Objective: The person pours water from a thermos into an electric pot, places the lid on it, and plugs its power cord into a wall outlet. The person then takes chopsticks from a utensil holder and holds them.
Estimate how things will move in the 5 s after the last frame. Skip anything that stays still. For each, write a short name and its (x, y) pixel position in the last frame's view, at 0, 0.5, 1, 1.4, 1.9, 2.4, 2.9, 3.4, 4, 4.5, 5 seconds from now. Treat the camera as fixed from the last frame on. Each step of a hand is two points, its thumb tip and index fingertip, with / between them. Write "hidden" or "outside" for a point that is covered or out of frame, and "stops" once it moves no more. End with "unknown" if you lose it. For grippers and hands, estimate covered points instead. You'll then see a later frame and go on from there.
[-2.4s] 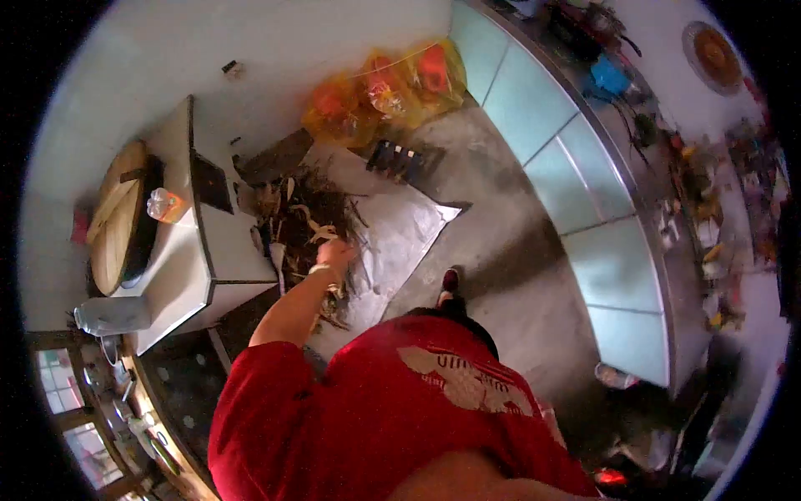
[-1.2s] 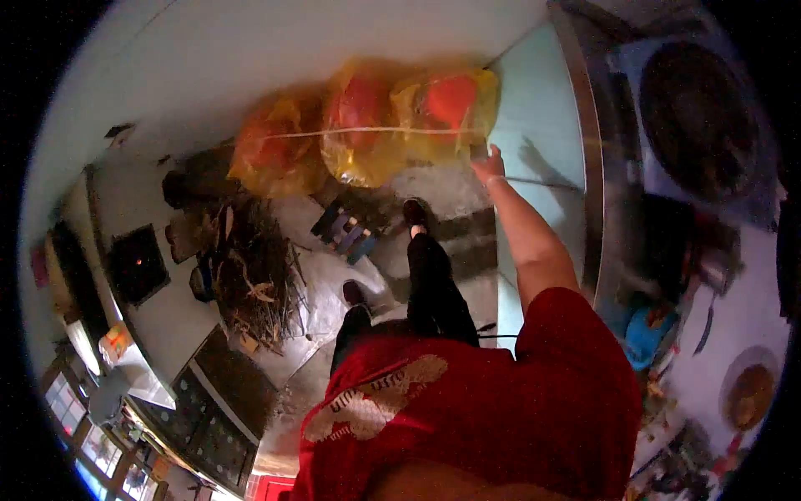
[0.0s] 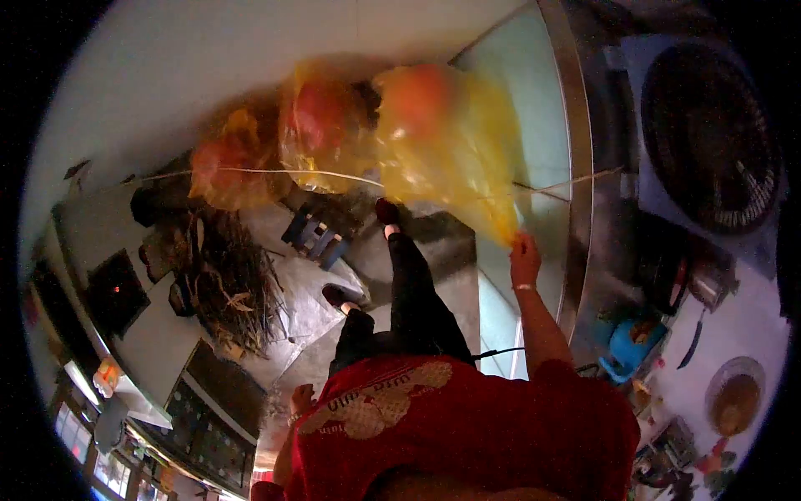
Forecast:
yellow plastic bag: (448, 148) (473, 265) (440, 264) stops
red thermos: (421, 108) (421, 108) (421, 108) (421, 108) (430, 88) (423, 84) (427, 106) (443, 211) (463, 373) (471, 412) (474, 424)
red thermos cap: (422, 91) (422, 91) (422, 91) (422, 91) (442, 76) (432, 72) (436, 94) (456, 196) (497, 438) (504, 456) (623, 330)
left hand: (319, 393)/(313, 386) (299, 394)/(297, 390) (318, 395)/(312, 389) (328, 407)/(328, 409) (324, 405)/(324, 405) (324, 402)/(325, 403) (314, 391)/(315, 392) (268, 364)/(268, 361) (478, 431)/(522, 415) (489, 458)/(523, 446) (620, 335)/(659, 307)
right hand: (517, 242)/(517, 236) (506, 331)/(510, 329) (432, 165)/(448, 158) (410, 120)/(416, 121) (418, 112)/(422, 111) (411, 110)/(414, 110) (417, 136)/(421, 133) (430, 239)/(433, 235) (448, 386)/(452, 379) (451, 420)/(456, 416) (454, 439)/(456, 435)

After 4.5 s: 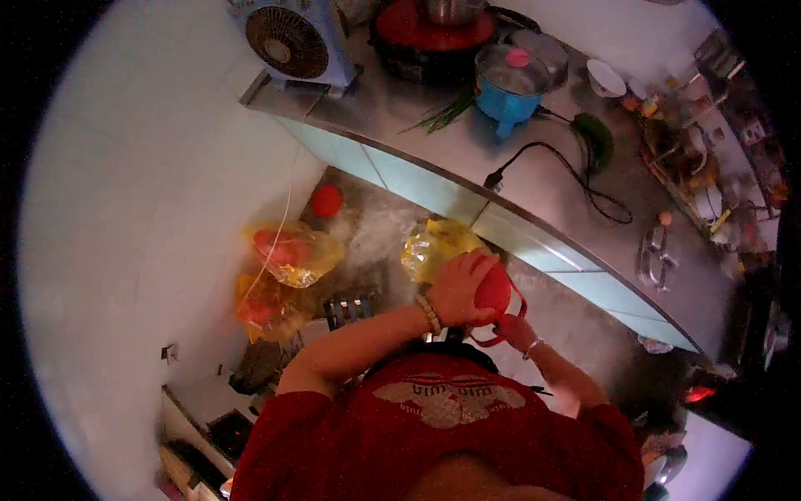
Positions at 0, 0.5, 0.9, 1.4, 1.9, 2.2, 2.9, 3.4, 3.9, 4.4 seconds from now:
red thermos: (493, 304) (522, 317) (538, 347) (535, 377) (549, 393) (563, 395) (572, 389) stops
red thermos cap: (488, 287) (364, 112) (362, 101) stops
metal-topped cork stopper: hidden (523, 309) (559, 339) (569, 373) (579, 389) (593, 393) (600, 384) (597, 375) stops
blue electric pot: (509, 93) (509, 93) (509, 93) (508, 89) (509, 88) (514, 92) (522, 127) stops
glass lid with pink knob: (513, 66) (513, 66) (513, 66) (513, 68) (511, 67) (521, 74) (526, 104) (532, 104) (556, 90) (617, 226)
left hand: (492, 310)/(495, 256) (380, 112)/(344, 83) (378, 96)/(350, 73) (523, 98)/(502, 113) (512, 96)/(503, 113) (520, 107)/(503, 123) (529, 148)/(522, 139) (538, 94)/(522, 81) (567, 90)/(543, 85) (619, 230)/(610, 216)
right hand: (494, 332)/(496, 325) (529, 353)/(531, 347) (527, 376)/(530, 379) (516, 404)/(527, 396) (539, 414)/(539, 412) (553, 420)/(555, 414) (564, 421)/(566, 413) (569, 413)/(568, 409) (565, 416)/(564, 414) (565, 420)/(567, 419)

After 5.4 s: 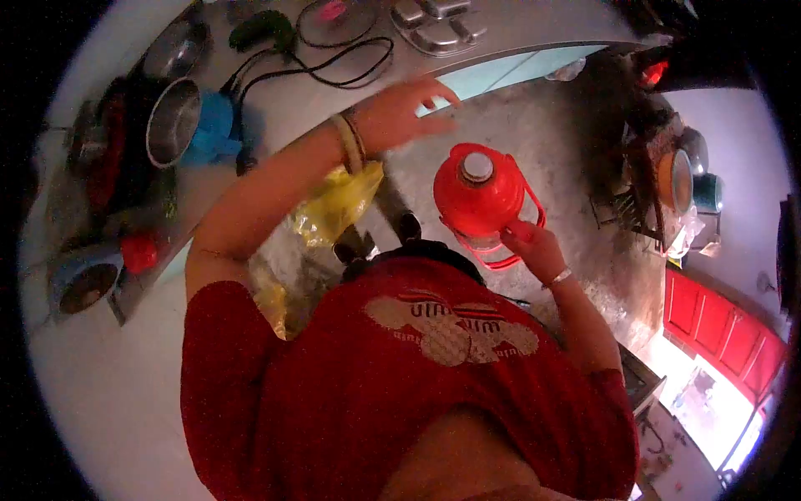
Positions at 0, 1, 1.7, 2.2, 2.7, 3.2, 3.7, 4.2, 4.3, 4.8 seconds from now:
red thermos: (479, 198) (394, 218) (409, 165) (384, 123) (296, 113) (258, 116) (237, 120) (227, 125) (222, 125) (218, 116)
metal-topped cork stopper: (477, 167) (341, 180) (320, 119) (203, 214) (188, 204) (187, 206) (189, 210) stops
left hand: (449, 127)/(454, 104) (341, 201)/(337, 170) (324, 137)/(319, 101) (199, 229)/(201, 217) (184, 217)/(186, 207) (181, 222)/(183, 213) (185, 225)/(186, 216) stops
right hand: (506, 235)/(509, 230) (432, 228)/(451, 216) (449, 177)/(458, 176) (430, 122)/(439, 117) (316, 83)/(335, 78) (255, 76)/(276, 70) (211, 82)/(237, 62) (185, 89)/(216, 64) (180, 91)/(211, 65) (171, 87)/(200, 57)

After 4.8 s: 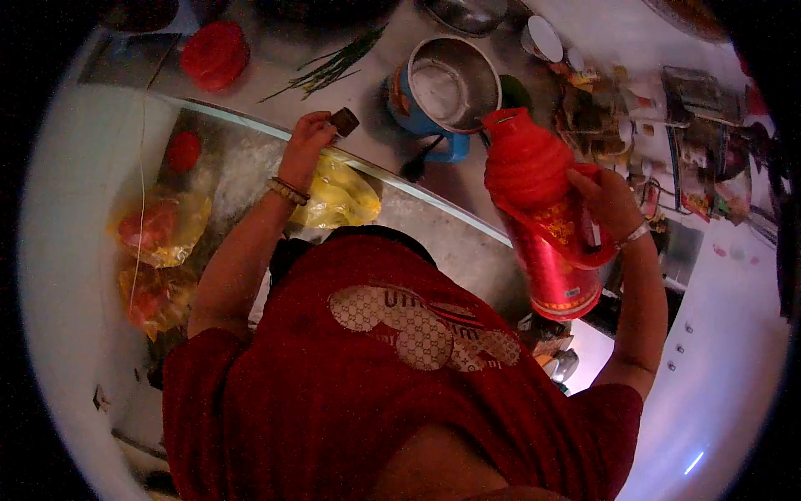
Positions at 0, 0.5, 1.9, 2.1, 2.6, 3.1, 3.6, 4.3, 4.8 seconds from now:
red thermos: (541, 210) (545, 205) (559, 205) (560, 206) (562, 204) stops
right hand: (572, 174)/(576, 177) (573, 167)/(578, 171) (583, 164)/(592, 170) (585, 166)/(594, 171) (584, 164)/(589, 164) (584, 162)/(591, 164) (584, 157)/(592, 157) stops

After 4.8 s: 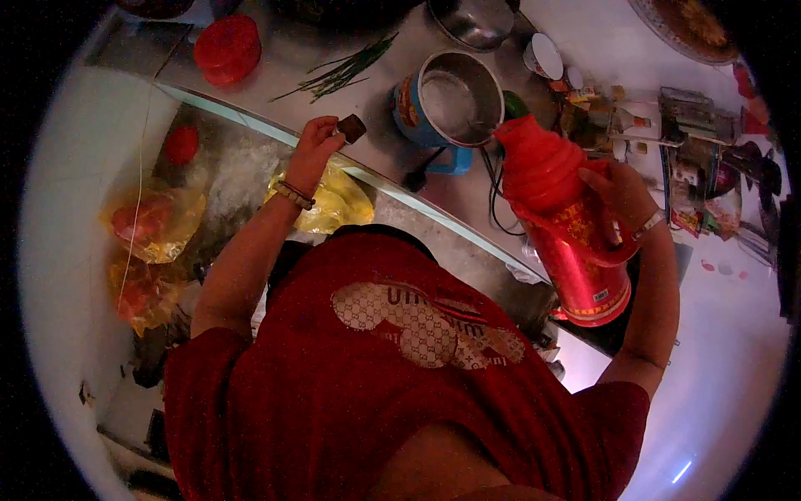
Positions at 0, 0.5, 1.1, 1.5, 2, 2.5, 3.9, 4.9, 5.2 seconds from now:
red thermos: (563, 217) (564, 215) (565, 211) (566, 211) (558, 206) (572, 262) (500, 294) (466, 334) (471, 321)
metal-topped cork stopper: (352, 128) (351, 129) (351, 129) (353, 129) (355, 128) (356, 131) (536, 274) (487, 309) (495, 296)
glass lid with pink knob: hidden hidden hidden hidden hidden (537, 177) (537, 177) (563, 183) (535, 106)
left hand: (341, 136)/(335, 120) (339, 135)/(336, 119) (341, 138)/(336, 119) (342, 138)/(337, 121) (345, 137)/(340, 119) (346, 137)/(342, 119) (530, 284)/(545, 274) (573, 183)/(565, 166) (551, 111)/(534, 91)
right hand: (584, 175)/(589, 173) (584, 171)/(588, 171) (584, 163)/(588, 168) (586, 166)/(593, 165) (589, 165)/(590, 165) (631, 311)/(617, 292) (534, 316)/(519, 319) (483, 353)/(476, 347) (490, 343)/(479, 337)

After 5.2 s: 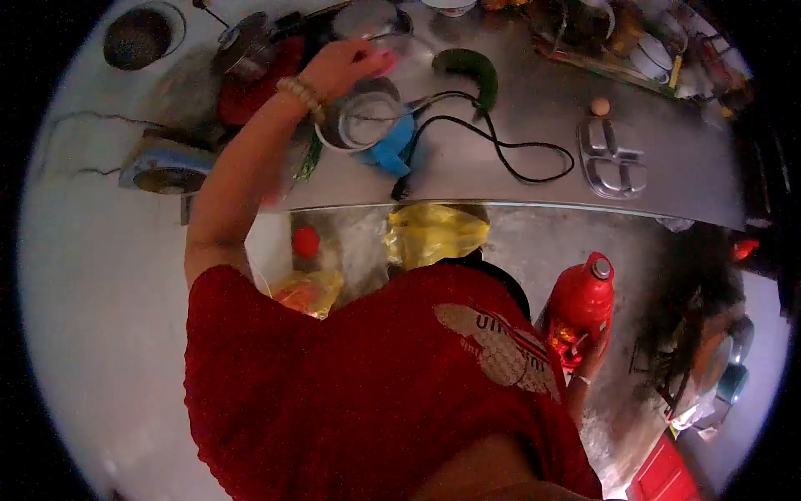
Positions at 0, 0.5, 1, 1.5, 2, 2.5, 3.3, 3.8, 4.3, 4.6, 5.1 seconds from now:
red thermos: (579, 309) (577, 290) (567, 303) (559, 311) (568, 318) (561, 357) (492, 477) outside outside outside outside
metal-topped cork stopper: (601, 268) (593, 248) (586, 266) (576, 291) (586, 298) (594, 340) (519, 485) (546, 500) outside outside outside
blue electric pot: (368, 123) (368, 123) (368, 123) (362, 120) (356, 120) (377, 138) (377, 138) hidden hidden hidden hidden
glass lid with pink knob: (388, 68) (355, 108) (356, 110) (353, 109) (346, 108) (343, 109) hidden hidden hidden hidden hidden
left hand: (385, 61)/(372, 60) (346, 100)/(335, 104) (325, 132)/(321, 134) (368, 135)/(388, 149) (345, 136)/(375, 141) (335, 164)/(348, 165) (514, 358)/(512, 355) outside outside outside outside
right hand: (605, 333)/(598, 326) (609, 310)/(596, 310) (580, 323)/(575, 318) (561, 309)/(554, 311) (568, 311)/(561, 311) (555, 375)/(550, 370) (474, 486)/(476, 482) outside outside outside outside

